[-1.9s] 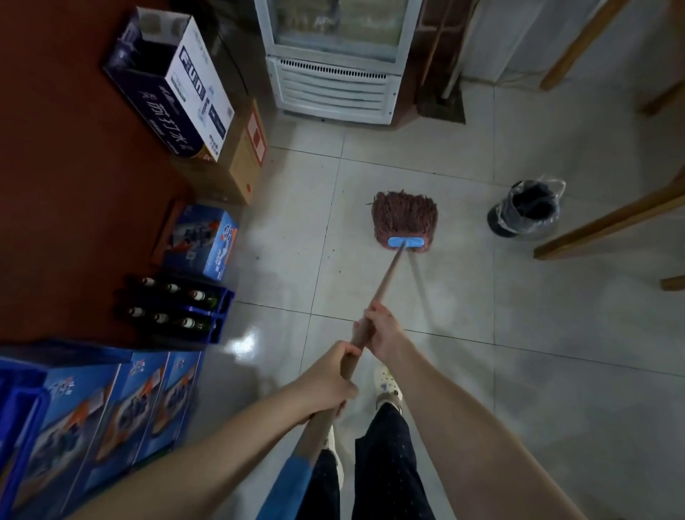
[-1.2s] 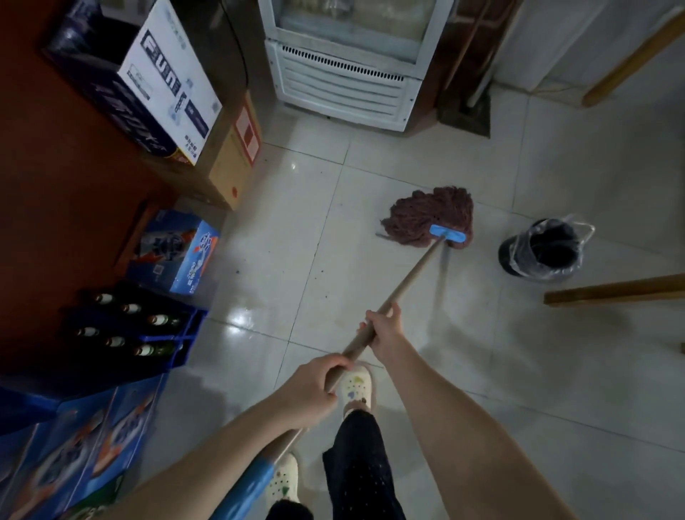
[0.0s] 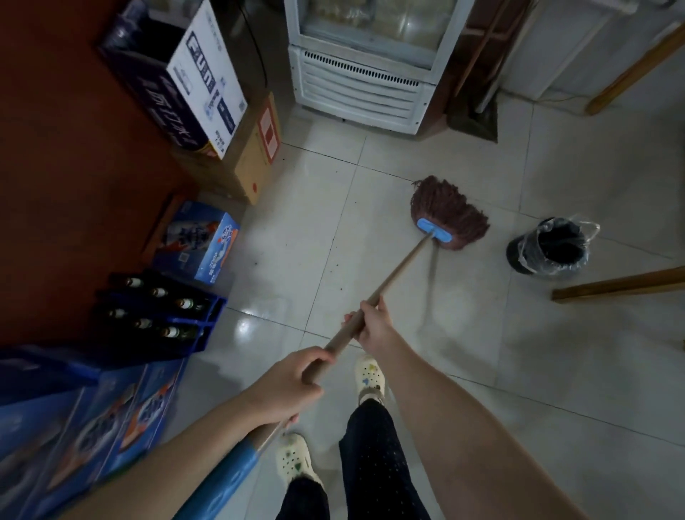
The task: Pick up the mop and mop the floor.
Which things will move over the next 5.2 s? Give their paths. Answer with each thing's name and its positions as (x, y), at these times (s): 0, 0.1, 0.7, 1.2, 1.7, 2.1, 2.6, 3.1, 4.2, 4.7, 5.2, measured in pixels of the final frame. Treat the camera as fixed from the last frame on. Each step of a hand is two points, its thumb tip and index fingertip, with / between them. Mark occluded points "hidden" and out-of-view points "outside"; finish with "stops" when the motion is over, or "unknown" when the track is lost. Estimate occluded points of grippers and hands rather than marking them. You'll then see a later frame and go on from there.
string mop with wooden handle and blue grip: (382, 289) (359, 313) (370, 280) (431, 184) (366, 211) (245, 292) (248, 268) (329, 174) (207, 351) (246, 269) (276, 201)
left hand: (316, 386)/(334, 362) (284, 422)/(303, 398) (307, 357)/(323, 339) (387, 224)/(402, 215) (300, 273)/(322, 259) (139, 416)/(162, 387) (178, 361)/(200, 336) (287, 227)/(303, 214) (122, 497)/(140, 465) (195, 361)/(210, 338) (233, 265)/(250, 248)
right hand: (360, 307)/(377, 296) (337, 329)/(356, 315) (350, 300)/(368, 288) (409, 206)/(424, 204) (343, 232)/(367, 227) (216, 320)/(249, 305) (236, 288)/(264, 276) (322, 198)/(336, 193) (197, 371)/(228, 346) (244, 286)/(255, 271) (273, 220)/(287, 214)

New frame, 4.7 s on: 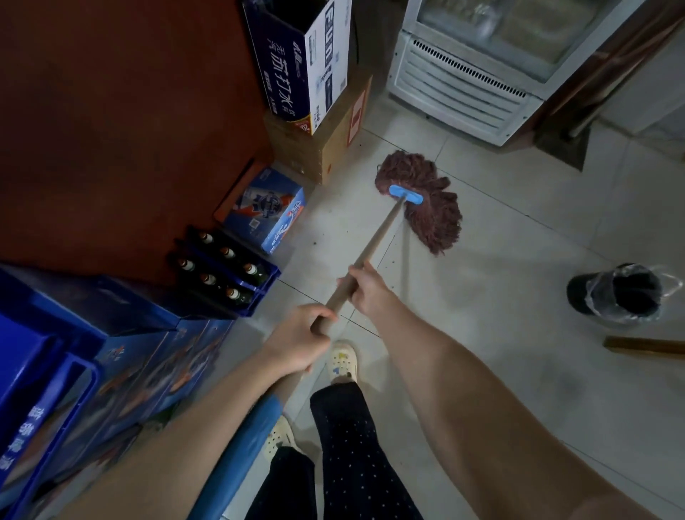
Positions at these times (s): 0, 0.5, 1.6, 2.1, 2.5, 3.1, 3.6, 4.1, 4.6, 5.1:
string mop with wooden handle and blue grip: (365, 256) (399, 193) (255, 360) (323, 274) (332, 260) (287, 361) (315, 402) (436, 283) (526, 215) (502, 277)
left hand: (319, 338)/(337, 319) (360, 251)/(378, 237) (186, 487)/(209, 454) (288, 359)/(307, 337) (288, 343)/(308, 322) (215, 495)/(243, 465) outside/(258, 508) (384, 362)/(402, 342) (492, 264)/(510, 255) (456, 356)/(481, 341)
right hand: (347, 271)/(357, 257) (383, 210)/(392, 206) (249, 369)/(270, 345) (320, 286)/(324, 273) (323, 278)/(336, 264) (278, 374)/(303, 348) (299, 412)/(326, 385) (408, 301)/(422, 287) (499, 232)/(507, 226) (472, 298)/(481, 283)

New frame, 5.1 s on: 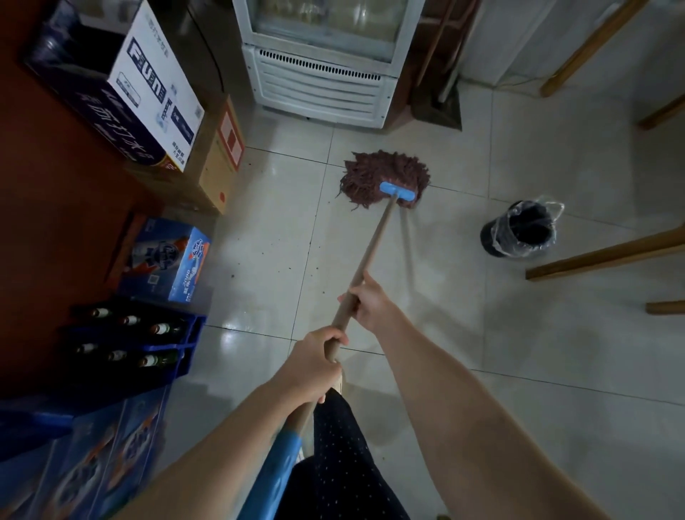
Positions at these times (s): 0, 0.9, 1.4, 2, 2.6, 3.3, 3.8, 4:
string mop with wooden handle and blue grip: (363, 268) (428, 309) (499, 208) (473, 215) (335, 364) (410, 384) (385, 448) outside
left hand: (325, 366)/(348, 342) (380, 392)/(402, 373) (468, 255)/(484, 245) (432, 266)/(452, 255) (240, 478)/(273, 455) (343, 481)/(371, 463) outside outside
right hand: (351, 295)/(362, 275) (400, 328)/(412, 312) (471, 229)/(477, 222) (445, 233)/(458, 227) (304, 379)/(331, 357) (382, 390)/(396, 365) (358, 453)/(380, 424) (311, 516)/(340, 481)

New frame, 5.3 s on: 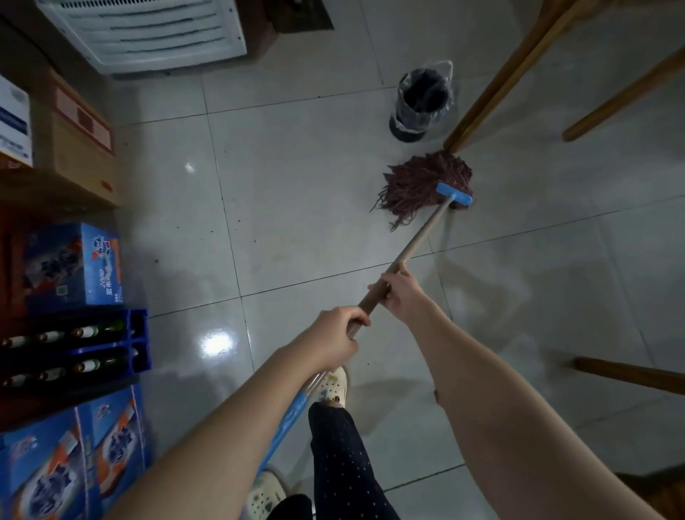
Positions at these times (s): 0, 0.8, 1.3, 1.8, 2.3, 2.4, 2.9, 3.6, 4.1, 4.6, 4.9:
string mop with wooden handle and blue grip: (404, 256) (302, 447) (307, 411) (395, 265) (361, 352) (345, 391) outside (273, 394) (254, 407) outside outside
left hand: (350, 337)/(371, 319) outside outside (354, 345)/(372, 326) (315, 464)/(335, 437) outside/(315, 497) outside outside/(262, 494) outside outside outside
right hand: (380, 281)/(387, 265) (283, 465)/(307, 424) (288, 425)/(307, 393) (378, 283)/(383, 273) (342, 361)/(355, 344) (323, 400)/(335, 373) outside (281, 397)/(281, 377) (259, 418)/(263, 395) outside outside

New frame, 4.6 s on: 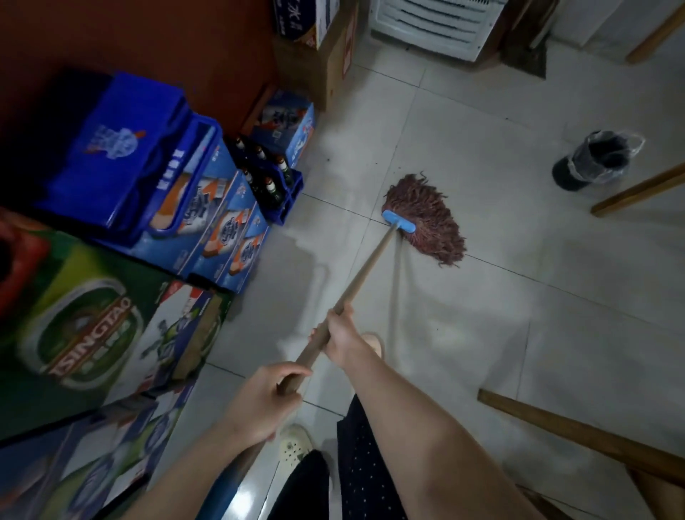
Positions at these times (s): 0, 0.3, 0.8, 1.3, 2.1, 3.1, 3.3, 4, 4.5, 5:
string mop with wooden handle and blue grip: (348, 295) (332, 303) (383, 197) (379, 199) (246, 343) (351, 175) (337, 200) (247, 325) (262, 307) (330, 183)
left hand: (295, 392)/(314, 373) (288, 399)/(308, 377) (354, 248)/(369, 238) (348, 253)/(365, 238) (181, 465)/(202, 440) (332, 230)/(345, 219) (311, 259)/(326, 247) (192, 442)/(210, 419) (225, 409)/(243, 385) (306, 236)/(323, 220)
right hand: (331, 315)/(340, 299) (317, 324)/(333, 304) (376, 225)/(378, 210) (371, 222)/(373, 214) (233, 365)/(257, 342) (347, 202)/(350, 193) (333, 227)/(338, 214) (240, 355)/(260, 331) (258, 330)/(275, 311) (326, 208)/(332, 199)

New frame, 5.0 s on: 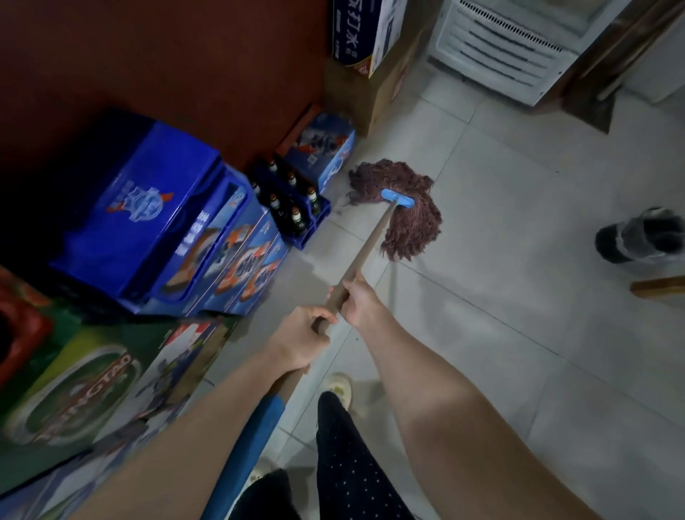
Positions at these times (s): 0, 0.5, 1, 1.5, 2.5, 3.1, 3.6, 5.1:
string mop with wooden handle and blue grip: (354, 268) (399, 188) (439, 96) (455, 96) (450, 269) (441, 256) (346, 352) (532, 257)
left hand: (318, 338)/(339, 323) (368, 240)/(381, 228) (409, 125)/(424, 120) (430, 126)/(445, 118) (438, 355)/(457, 340) (411, 329)/(432, 317) (257, 434)/(287, 423) (472, 297)/(498, 293)
right hand: (346, 287)/(354, 272) (382, 214)/(390, 207) (421, 126)/(425, 116) (440, 122)/(448, 126) (431, 293)/(436, 283) (421, 280)/(429, 267) (317, 364)/(338, 349) (495, 270)/(503, 266)

